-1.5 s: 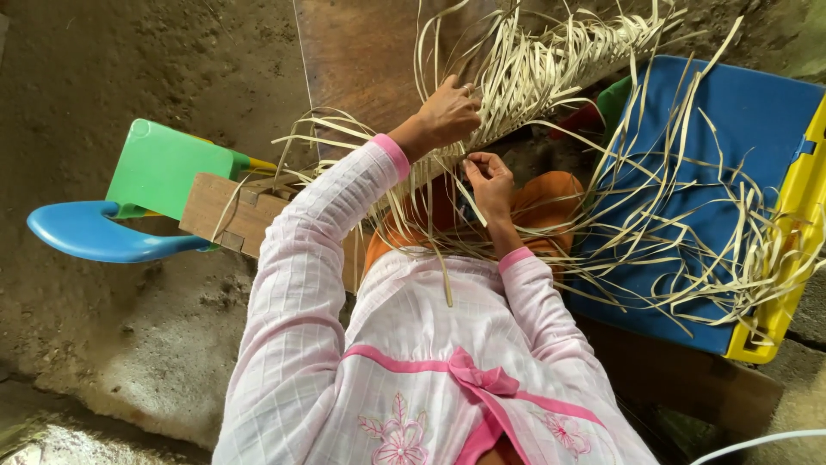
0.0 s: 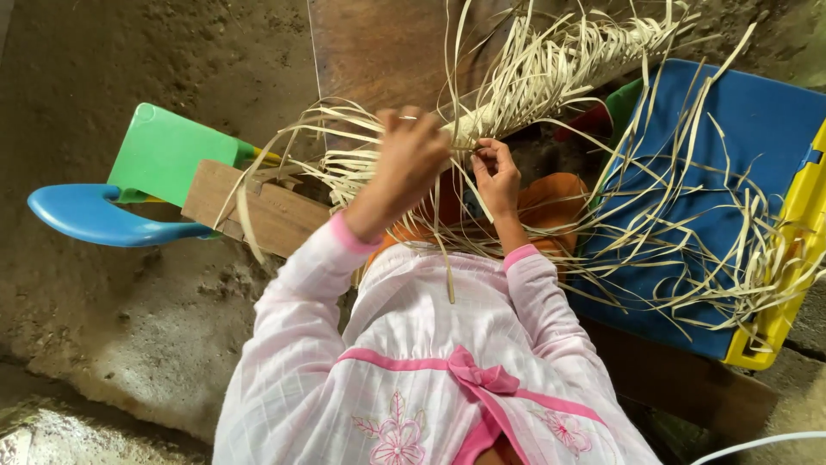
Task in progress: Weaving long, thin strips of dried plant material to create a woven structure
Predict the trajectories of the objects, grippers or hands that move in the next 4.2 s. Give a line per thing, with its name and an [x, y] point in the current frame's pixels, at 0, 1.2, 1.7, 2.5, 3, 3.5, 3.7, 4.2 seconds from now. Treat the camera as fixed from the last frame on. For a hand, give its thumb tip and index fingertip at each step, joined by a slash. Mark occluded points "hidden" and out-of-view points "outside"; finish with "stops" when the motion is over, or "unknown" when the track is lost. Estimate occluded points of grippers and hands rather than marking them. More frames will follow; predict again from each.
left hand: [447, 147]/[440, 136] [476, 156]/[474, 151] [339, 148]/[338, 146] [485, 139]/[461, 135] [556, 77]/[565, 38] [452, 149]/[438, 141] [440, 140]/[438, 139] [429, 136]/[431, 142]
right hand: [474, 156]/[480, 141] [470, 159]/[476, 152] [475, 154]/[475, 157] [472, 151]/[477, 142] [458, 156]/[462, 144] [461, 141]/[473, 144] [462, 141]/[465, 141] [440, 132]/[440, 125]

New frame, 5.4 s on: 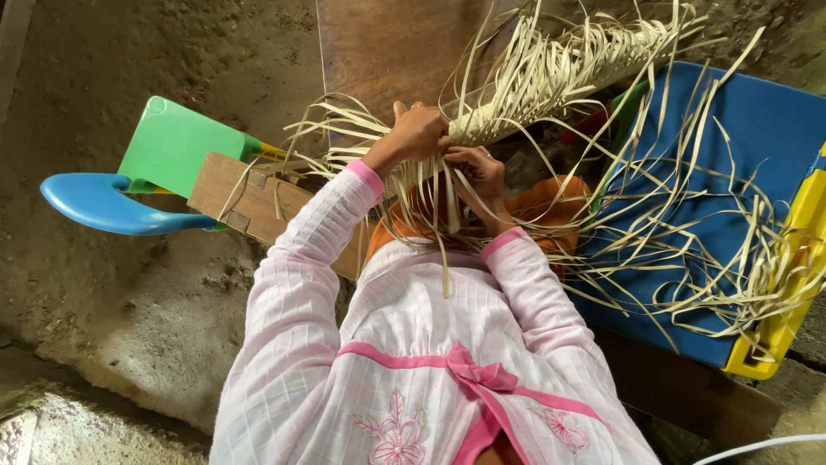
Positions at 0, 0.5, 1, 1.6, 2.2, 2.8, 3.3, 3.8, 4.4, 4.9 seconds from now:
right hand: [444, 160]/[447, 158] [454, 155]/[455, 157] [458, 151]/[455, 154] [463, 137]/[462, 139] [459, 161]/[459, 156] [467, 158]/[466, 156] [462, 155]/[460, 157] [472, 143]/[474, 140] [469, 164]/[466, 159] [479, 153]/[483, 147]

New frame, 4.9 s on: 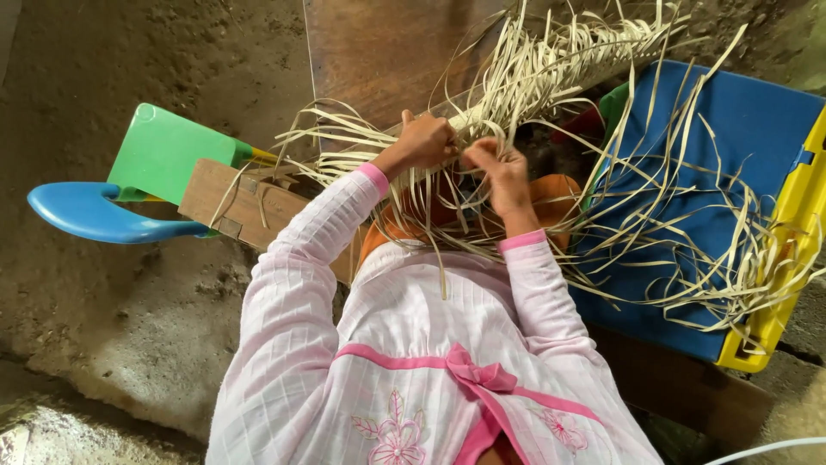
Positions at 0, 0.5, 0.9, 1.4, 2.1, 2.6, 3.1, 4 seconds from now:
right hand: [472, 153]/[475, 146] [457, 159]/[456, 162] [480, 133]/[485, 134] [463, 141]/[465, 141] [470, 145]/[478, 148] [464, 152]/[462, 154] [470, 144]/[475, 142] [459, 160]/[464, 159]

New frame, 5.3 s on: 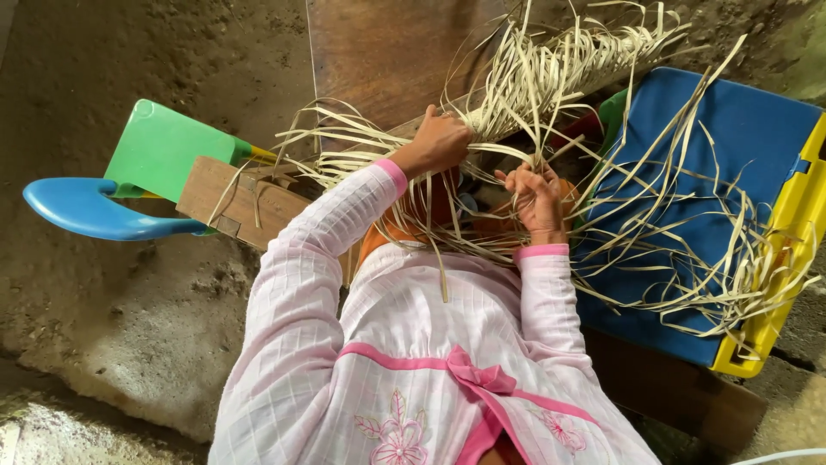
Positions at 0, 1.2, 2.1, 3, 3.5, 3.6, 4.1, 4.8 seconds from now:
woven palm-strip piece: [488, 121] [521, 128] [521, 128] [521, 128] [521, 128] [521, 128] [500, 125] [486, 121]
long dried palm strip: [537, 155] [664, 151] [777, 160] [784, 132] [700, 147] [684, 134] stops
right hand: [527, 172]/[526, 167] [711, 286]/[606, 212] [787, 231]/[788, 186] [777, 187]/outside [646, 175]/[671, 154] [596, 168]/[600, 163] [495, 163]/[488, 150] [461, 152]/[460, 147]

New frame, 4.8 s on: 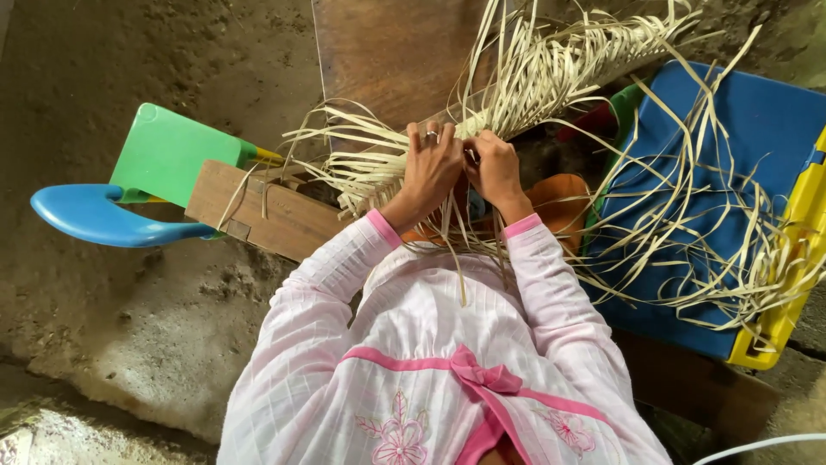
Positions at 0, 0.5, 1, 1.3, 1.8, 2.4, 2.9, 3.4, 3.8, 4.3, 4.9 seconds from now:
woven palm-strip piece: [485, 121] [488, 122] [486, 121] [490, 121] [513, 113] [517, 107] [513, 105] [509, 109] [512, 103] [501, 120] [507, 112]
left hand: [459, 156]/[449, 150] [345, 109]/[365, 109] [282, 97]/[279, 86] [439, 124]/[427, 139] [463, 83]/[467, 85] [489, 118]/[478, 121] [476, 110]/[467, 115] [469, 123]/[471, 115] [489, 133]/[486, 135] [347, 104]/[316, 121] [502, 137]/[488, 133]
right hand: [461, 152]/[461, 147] [460, 151]/[460, 149] [482, 143]/[491, 121] [490, 151]/[492, 149] [458, 164]/[467, 140] [457, 167]/[464, 148] [459, 168]/[464, 149] [458, 167]/[464, 150] [466, 163]/[470, 154] [483, 152]/[483, 137] [497, 154]/[500, 132]

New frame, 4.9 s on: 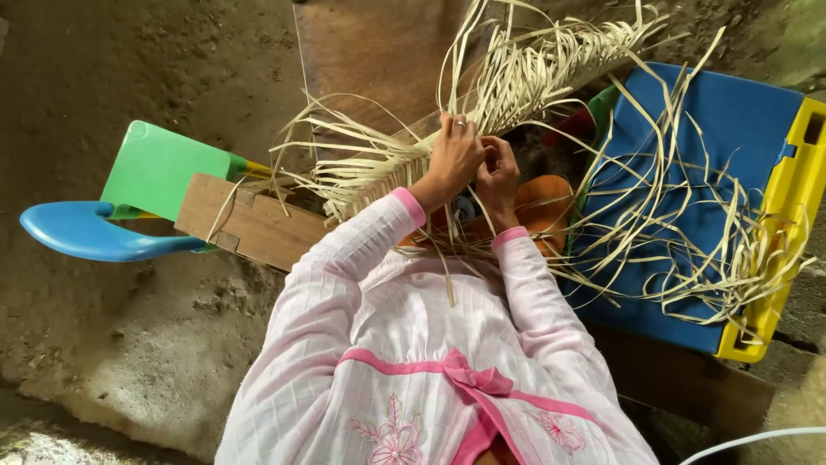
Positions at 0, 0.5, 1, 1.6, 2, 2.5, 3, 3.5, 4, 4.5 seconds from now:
woven palm-strip piece: [483, 119] [476, 122] [470, 127] [465, 133] [468, 132] [470, 126] [471, 116] [475, 113] [470, 118] [471, 122]
left hand: [483, 143]/[469, 141] [471, 157]/[467, 155] [438, 166]/[435, 167] [329, 180]/[333, 180] [237, 163]/[251, 173] [439, 145]/[432, 145] [432, 140]/[432, 148] [426, 138]/[427, 144] [422, 145]/[423, 148] [431, 149]/[427, 156]
right hand: [478, 160]/[480, 139] [466, 159]/[468, 146] [463, 151]/[463, 155] [463, 156]/[464, 158] [468, 160]/[464, 158] [478, 151]/[479, 149] [454, 134]/[452, 130] [437, 132]/[443, 131] [438, 150]/[441, 153] [434, 159]/[434, 159]

